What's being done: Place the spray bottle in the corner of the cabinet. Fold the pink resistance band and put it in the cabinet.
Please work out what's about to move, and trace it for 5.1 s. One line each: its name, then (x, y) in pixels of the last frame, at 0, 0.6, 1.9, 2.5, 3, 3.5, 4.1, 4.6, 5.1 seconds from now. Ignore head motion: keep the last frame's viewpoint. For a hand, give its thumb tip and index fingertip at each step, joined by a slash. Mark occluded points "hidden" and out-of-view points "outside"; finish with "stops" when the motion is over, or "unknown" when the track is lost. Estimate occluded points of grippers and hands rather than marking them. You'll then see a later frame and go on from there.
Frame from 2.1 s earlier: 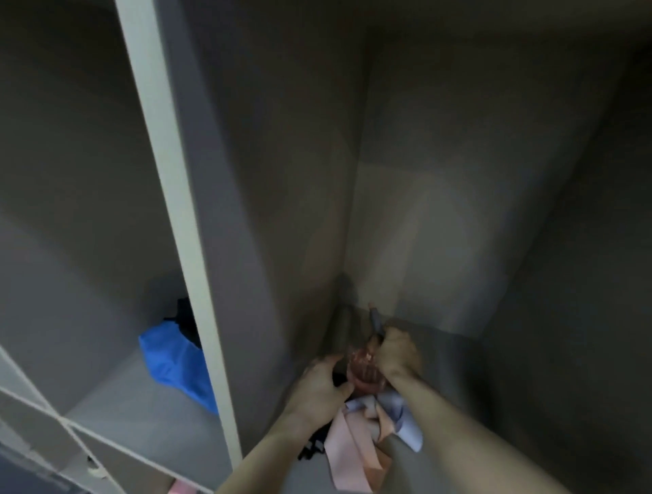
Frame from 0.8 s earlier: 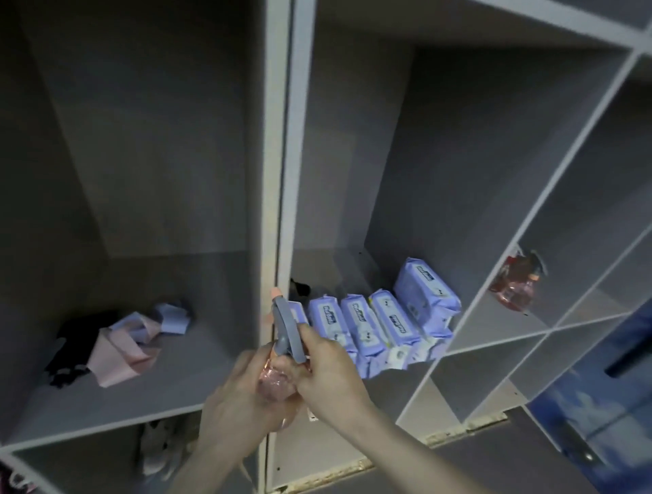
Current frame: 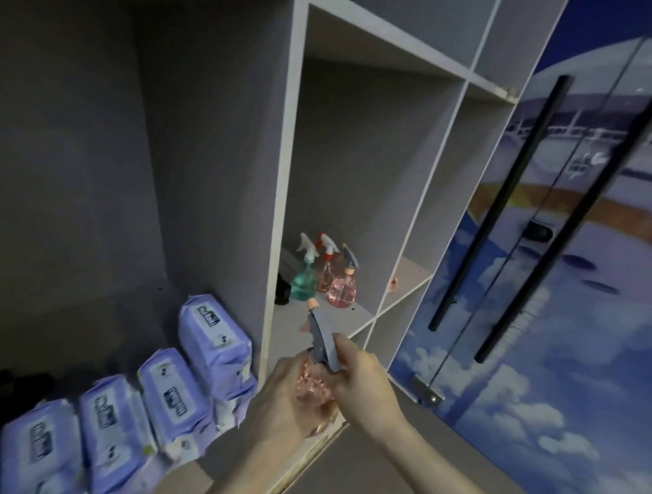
pink spray bottle with grey trigger: (317, 367) (328, 297) (325, 290) stops
left hand: (344, 390)/(332, 373) (341, 308)/(332, 293) (336, 294)/(319, 279) (334, 289)/(319, 275) (332, 289)/(316, 276) (305, 300)/(292, 286) (366, 270)/(371, 259) (424, 268)/(422, 255) (405, 263)/(391, 254)
right hand: (312, 367)/(316, 360) (330, 292)/(330, 287) (352, 264)/(340, 246) (349, 260)/(342, 239) (348, 254)/(341, 246) (348, 262)/(342, 243) (380, 272)/(375, 256) (410, 274)/(404, 269) (398, 279)/(385, 265)

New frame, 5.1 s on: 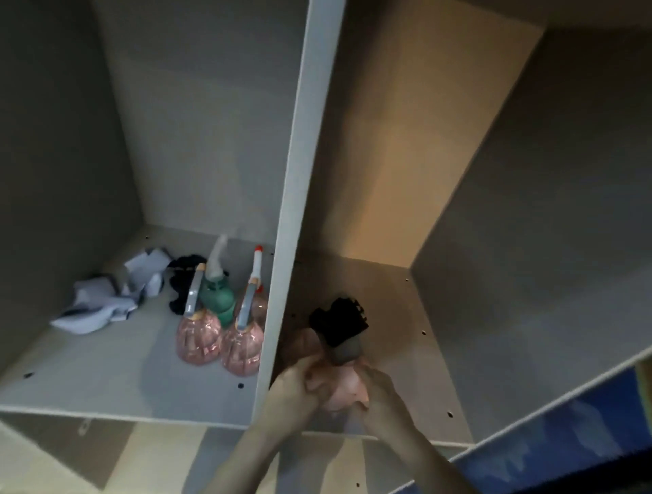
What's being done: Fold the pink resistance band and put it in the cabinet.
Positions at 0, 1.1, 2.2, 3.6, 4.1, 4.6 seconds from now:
pink resistance bands: (336, 381) (409, 333) (401, 328) (397, 375) (415, 326) (410, 333)
left hand: (330, 382)/(327, 347) (417, 359)/(387, 310) (399, 307)/(396, 323) (412, 345)/(401, 339) (435, 353)/(405, 346) (391, 308)/(387, 325)
right hand: (357, 400)/(356, 359) (433, 322)/(404, 317) (410, 324)/(400, 315) (440, 317)/(412, 325) (446, 322)/(415, 314) (451, 327)/(433, 319)

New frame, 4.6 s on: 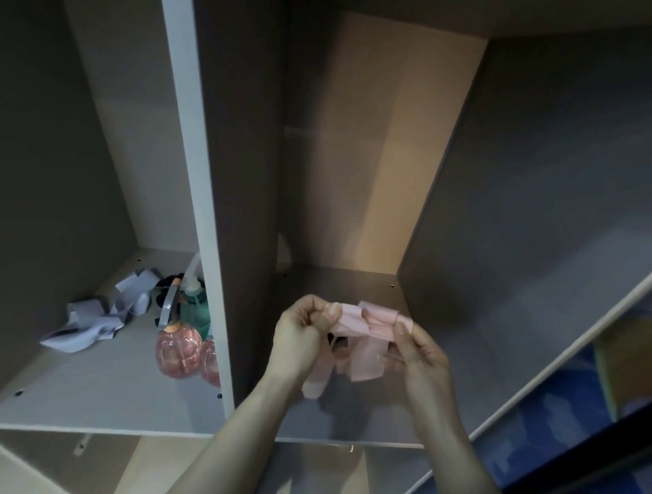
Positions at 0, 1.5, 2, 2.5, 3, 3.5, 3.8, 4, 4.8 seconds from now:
pink resistance bands: (362, 331) (407, 313) (400, 357) (417, 320) (392, 360) (371, 361) (352, 339) (349, 326) (337, 339)
left hand: (337, 307)/(336, 324) (291, 251)/(305, 265) (357, 315)/(358, 329) (343, 313)/(348, 315) (351, 320)/(345, 291) (372, 331)/(357, 279) (345, 296)/(340, 280) (341, 288)/(339, 276) (345, 284)/(342, 276)
right hand: (397, 322)/(380, 316) (522, 324)/(500, 318) (450, 287)/(428, 282) (444, 283)/(429, 273) (427, 283)/(410, 295) (432, 296)/(393, 289) (435, 275)/(425, 303) (416, 291)/(410, 299) (357, 310)/(359, 312)

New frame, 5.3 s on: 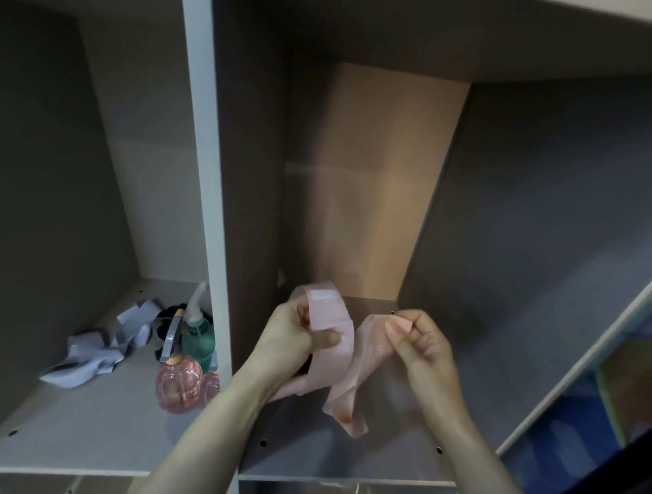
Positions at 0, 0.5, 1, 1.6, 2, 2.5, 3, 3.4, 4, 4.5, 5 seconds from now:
pink resistance bands: (346, 356) (357, 368) (353, 359) (351, 298) (346, 309) (343, 299) (343, 303) (341, 293) (351, 291) (352, 301) (365, 347)
left hand: (338, 337)/(339, 306) (344, 306)/(327, 326) (356, 310)/(363, 306) (361, 218)/(352, 231) (333, 224)/(328, 234) (321, 227)/(318, 235) (321, 236)/(319, 247) (308, 235)/(308, 238) (318, 251)/(316, 257) (324, 255)/(321, 266) (394, 290)/(392, 299)
right hand: (387, 325)/(387, 327) (378, 326)/(378, 329) (373, 313)/(373, 315) (341, 375)/(353, 372) (355, 392)/(372, 386) (384, 380)/(381, 367) (384, 366)/(382, 352) (397, 427)/(394, 382) (436, 371)/(448, 374) (457, 363)/(472, 377) (406, 316)/(414, 290)

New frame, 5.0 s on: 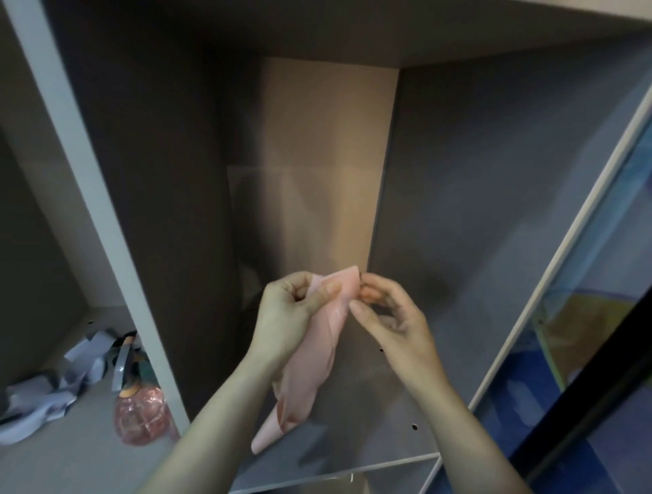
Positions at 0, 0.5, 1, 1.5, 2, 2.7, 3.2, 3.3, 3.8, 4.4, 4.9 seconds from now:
pink resistance bands: (314, 346) (329, 355) (346, 357) (346, 313) (390, 292) (404, 304) (329, 372) (329, 376) (328, 361) (322, 339) (367, 289)
left hand: (336, 284)/(336, 294) (312, 283)/(331, 283) (329, 284)/(345, 281) (345, 326)/(326, 305) (318, 342)/(319, 344) (302, 323)/(298, 313) (327, 299)/(336, 303) (327, 299)/(337, 306) (323, 290)/(343, 295) (327, 295)/(315, 268) (291, 343)/(296, 340)
right hand: (350, 308)/(356, 282) (351, 288)/(356, 289) (349, 293)/(358, 268) (359, 256)/(372, 266) (444, 231)/(452, 243) (426, 256)/(434, 260) (341, 298)/(352, 296) (342, 302)/(362, 302) (342, 291)/(360, 302) (334, 278)/(326, 271) (406, 212)/(401, 209)

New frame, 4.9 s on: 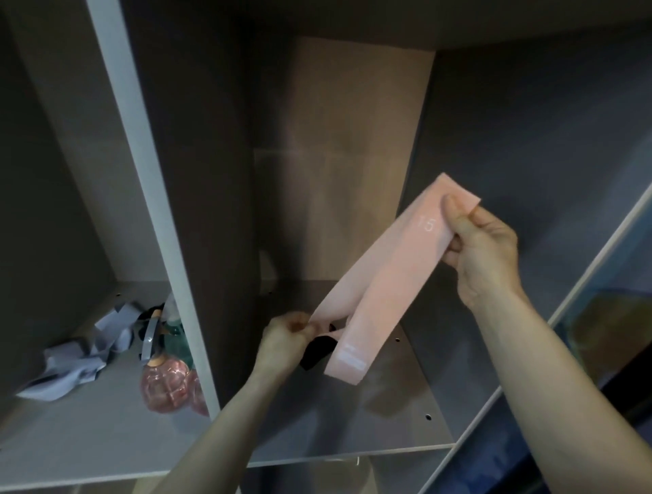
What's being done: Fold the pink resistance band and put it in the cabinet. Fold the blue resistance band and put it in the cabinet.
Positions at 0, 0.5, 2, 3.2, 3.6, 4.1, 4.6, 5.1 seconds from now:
pink resistance bands: (395, 277) (418, 286) (370, 332) (353, 433) (352, 437) (336, 435) stops
left hand: (314, 325)/(319, 323) (308, 312)/(318, 313) (393, 343)/(388, 304) (282, 442)/(285, 433) (284, 428)/(274, 414) (274, 417)/(277, 407) (66, 466)/(69, 449) outside
right hand: (443, 199)/(438, 197) (480, 234)/(478, 234) (375, 271)/(379, 277) (422, 425)/(424, 431) (421, 434)/(427, 425) (336, 421)/(334, 391) (178, 481)/(155, 456) outside

